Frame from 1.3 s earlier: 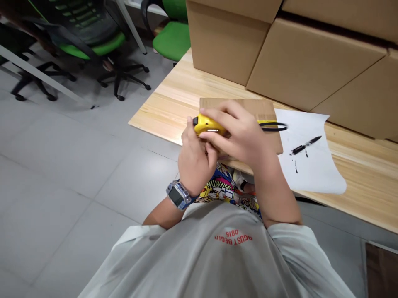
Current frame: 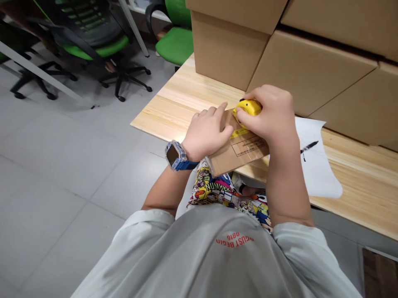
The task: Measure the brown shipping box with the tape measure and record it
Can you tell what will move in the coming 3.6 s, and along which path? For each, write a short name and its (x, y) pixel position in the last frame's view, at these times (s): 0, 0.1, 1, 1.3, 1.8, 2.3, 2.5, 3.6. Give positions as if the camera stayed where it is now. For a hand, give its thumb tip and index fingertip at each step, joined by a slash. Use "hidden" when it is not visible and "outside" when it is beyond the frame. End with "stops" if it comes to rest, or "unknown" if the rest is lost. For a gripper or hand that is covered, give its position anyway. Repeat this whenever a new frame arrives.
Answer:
yellow tape measure: (248, 111) (246, 106) (265, 142) (290, 169) (285, 160) (265, 137) (259, 133) (249, 101)
left hand: (228, 126)/(229, 105) (225, 127)/(225, 97) (231, 131)/(230, 109) (229, 131)/(230, 110) (229, 130)/(229, 109) (229, 131)/(229, 110) (230, 130)/(229, 109) (222, 151)/(200, 122)
right hand: (240, 111)/(241, 106) (236, 104)/(238, 100) (258, 140)/(261, 140) (283, 165)/(283, 164) (277, 157)/(273, 149) (261, 138)/(254, 131) (255, 132)/(250, 124) (255, 87)/(253, 72)

